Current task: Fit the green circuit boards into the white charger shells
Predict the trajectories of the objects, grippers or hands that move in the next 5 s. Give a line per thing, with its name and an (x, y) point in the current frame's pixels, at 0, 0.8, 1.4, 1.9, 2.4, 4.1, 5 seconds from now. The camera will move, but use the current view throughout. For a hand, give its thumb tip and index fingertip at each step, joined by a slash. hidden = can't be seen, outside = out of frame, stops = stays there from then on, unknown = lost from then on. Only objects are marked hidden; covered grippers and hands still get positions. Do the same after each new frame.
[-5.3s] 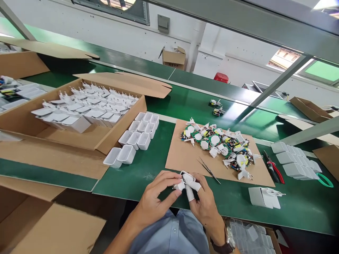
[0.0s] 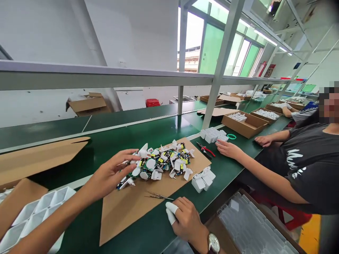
white charger shell: (52, 227) outside outside outside (120, 251) hidden (120, 252)
green circuit board with plug cap: hidden hidden (115, 189) (129, 231) (134, 224) (140, 225) (116, 250)
left hand: (136, 166)/(139, 161) (76, 224)/(85, 207) outside unknown
right hand: (170, 208)/(165, 210) (151, 212)/(138, 207) (126, 200)/(118, 202) (135, 247)/(131, 222) (164, 206)/(156, 200) (148, 235)/(144, 211) (139, 245)/(114, 234)

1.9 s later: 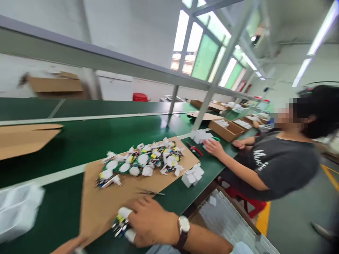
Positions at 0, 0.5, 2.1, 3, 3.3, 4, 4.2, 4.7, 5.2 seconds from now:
white charger shell: outside (107, 246) hidden (109, 247) (111, 248) (111, 247) (110, 247) (109, 247) (119, 237)
green circuit board with plug cap: (121, 224) (126, 217) (136, 216) (114, 240) (112, 241) (110, 240) (109, 239) (109, 238) (114, 239)
right hand: (126, 241)/(122, 216) (158, 198)/(151, 193) (144, 225)/(142, 202) (137, 234)/(116, 222) (134, 235)/(111, 222) (135, 233)/(104, 223) (136, 232)/(104, 221) (136, 232)/(104, 219) (130, 232)/(111, 221)

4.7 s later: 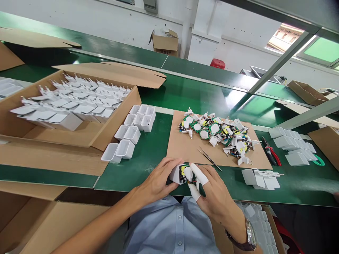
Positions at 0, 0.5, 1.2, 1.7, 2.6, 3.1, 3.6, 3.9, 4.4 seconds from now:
white charger shell: (177, 174) (185, 175) (188, 177) (189, 173) (190, 175) (191, 180) (191, 183) (190, 181) (192, 174)
left hand: (175, 178)/(184, 160) (176, 184)/(186, 167) (181, 193)/(180, 162) (179, 182)/(184, 176) (183, 191)/(185, 169) (190, 191)/(190, 169) (191, 187)/(194, 172) (191, 188)/(193, 171) (188, 177)/(193, 169)
right hand: (200, 185)/(190, 161) (197, 181)/(191, 164) (192, 187)/(184, 180) (190, 184)/(182, 170) (194, 187)/(186, 176) (196, 175)/(190, 169) (195, 178)/(189, 173) (196, 177)/(190, 172) (199, 182)/(195, 172)

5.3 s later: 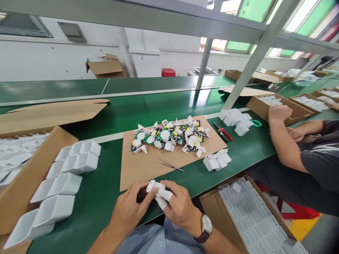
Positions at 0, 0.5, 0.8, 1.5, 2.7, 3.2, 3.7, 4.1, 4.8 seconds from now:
white charger shell: (157, 189) (200, 170) (208, 164) stops
white charger shell: (54, 211) (54, 211) (54, 211) (54, 211) (120, 198) (127, 190) (129, 198) (127, 206) (136, 199)
green circuit board with plug cap: hidden hidden hidden hidden (156, 171) (153, 182) (145, 185) (148, 187) (143, 198)
left hand: (155, 189)/(149, 188) (198, 188)/(202, 172) (208, 183)/(208, 165) (157, 180)/(161, 158) (115, 204)/(120, 206) (127, 200)/(122, 179) (125, 204)/(133, 189) (136, 218)/(132, 195) (135, 208)/(134, 184)
right hand: (164, 196)/(159, 187) (211, 183)/(208, 176) (233, 165)/(236, 154) (226, 172)/(227, 163) (164, 176)/(154, 173) (164, 181)/(160, 173) (156, 194)/(143, 181) (157, 193)/(148, 178) (160, 205)/(140, 192)

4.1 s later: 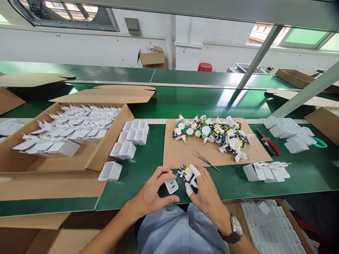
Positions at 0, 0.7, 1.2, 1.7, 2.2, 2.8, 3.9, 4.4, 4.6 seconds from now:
white charger shell: (171, 184) (177, 181) (177, 182) (176, 182) (177, 181) (179, 180) (183, 180) stops
green circuit board with plug cap: (186, 174) (191, 183) (186, 183) (185, 182) (185, 180) (186, 178) (182, 178) stops
left hand: (176, 197)/(176, 176) (174, 188)/(179, 168) (174, 189)/(181, 171) (174, 189)/(180, 169) (175, 188)/(179, 168) (176, 190)/(182, 169) (173, 177)/(181, 173) stops
right hand: (192, 182)/(188, 166) (202, 195)/(195, 178) (198, 192)/(188, 174) (197, 190)/(188, 171) (195, 189)/(185, 168) (192, 187)/(186, 177) (194, 189)/(183, 174) (192, 189)/(186, 175) (192, 192)/(180, 179)

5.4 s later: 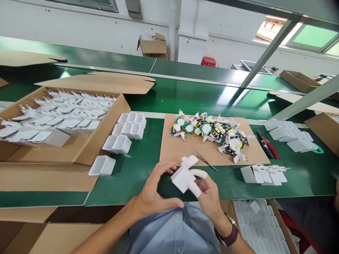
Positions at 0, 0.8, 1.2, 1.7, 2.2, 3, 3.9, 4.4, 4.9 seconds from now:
white charger shell: (183, 179) (185, 182) (189, 178) (186, 185) (183, 188) (173, 193) (148, 174) stops
green circuit board with plug cap: hidden hidden hidden hidden hidden hidden (175, 185) (178, 179) (185, 184)
metal tweezers: (205, 160) (205, 160) (205, 160) (205, 160) (205, 160) (205, 160) (205, 160) (216, 163) (224, 183)
left hand: (181, 196)/(175, 165) (188, 199)/(183, 176) (185, 193)/(176, 167) (187, 191)/(186, 172) (186, 189)/(187, 173) (174, 206)/(181, 178) (177, 203)/(179, 171) (176, 184)/(179, 163) (181, 188)/(189, 170)
right hand: (189, 182)/(187, 173) (193, 185)/(191, 178) (195, 185)/(188, 178) (194, 180)/(191, 174) (188, 181)/(185, 176) (187, 191)/(181, 181) (188, 174)/(184, 171) (212, 165)/(209, 160) (217, 185)/(213, 181)

